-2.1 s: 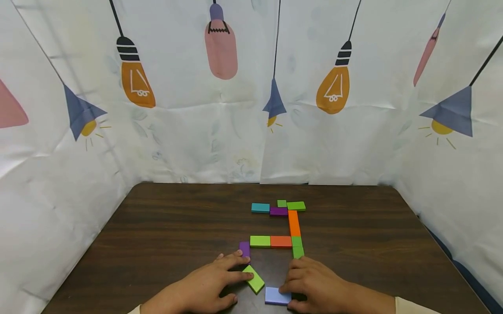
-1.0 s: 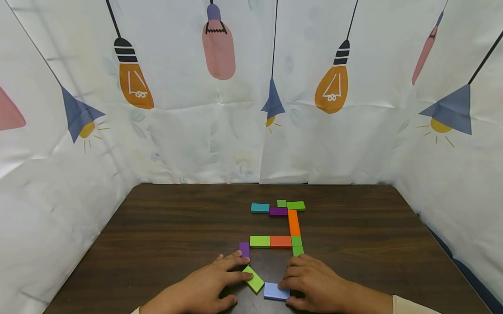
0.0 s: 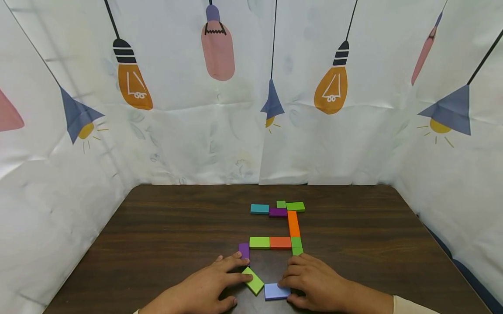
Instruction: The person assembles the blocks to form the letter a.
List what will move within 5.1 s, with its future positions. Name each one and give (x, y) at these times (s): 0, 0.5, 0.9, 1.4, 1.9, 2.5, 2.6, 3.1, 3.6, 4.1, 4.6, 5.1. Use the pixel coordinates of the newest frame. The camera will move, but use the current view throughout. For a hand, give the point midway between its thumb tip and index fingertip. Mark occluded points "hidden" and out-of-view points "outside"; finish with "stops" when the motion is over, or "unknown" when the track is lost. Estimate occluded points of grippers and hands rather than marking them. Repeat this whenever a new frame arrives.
small green square block: (281, 204) (281, 204) (281, 204) (281, 204) (281, 204) (281, 204) (280, 203) (280, 198) (283, 197) (296, 232) (302, 265) (302, 280)
right hand: (274, 297) (274, 297) (277, 289) (275, 293) (276, 252) (275, 207) (275, 206) (272, 202) (275, 202) (289, 239) (296, 273) (294, 290)

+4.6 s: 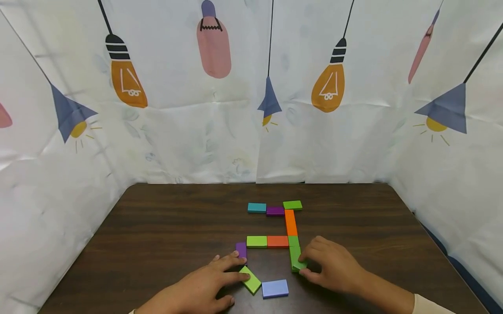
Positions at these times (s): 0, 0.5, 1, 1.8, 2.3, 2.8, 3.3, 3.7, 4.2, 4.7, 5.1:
small green square block: (299, 264) (299, 280) (297, 280) (298, 282) (297, 285) (297, 285) (297, 285) (297, 284) (297, 284) (298, 280) (298, 280)
right hand: (293, 272) (292, 290) (290, 291) (280, 292) (276, 293) (277, 293) (277, 294) (277, 293) (279, 292) (292, 234) (293, 206)

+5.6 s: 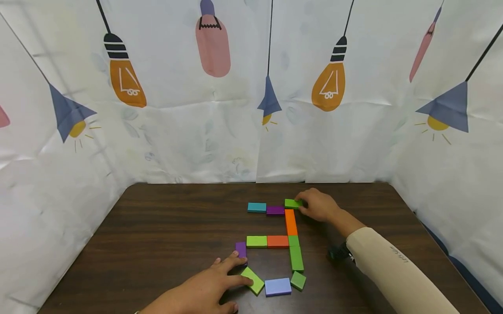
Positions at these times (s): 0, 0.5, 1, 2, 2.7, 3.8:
green rectangular block: (294, 204) (300, 203) (309, 216) (313, 251) (319, 281) (317, 292)
right hand: (291, 206) (299, 208) (309, 222) (313, 259) (319, 292) (317, 307)

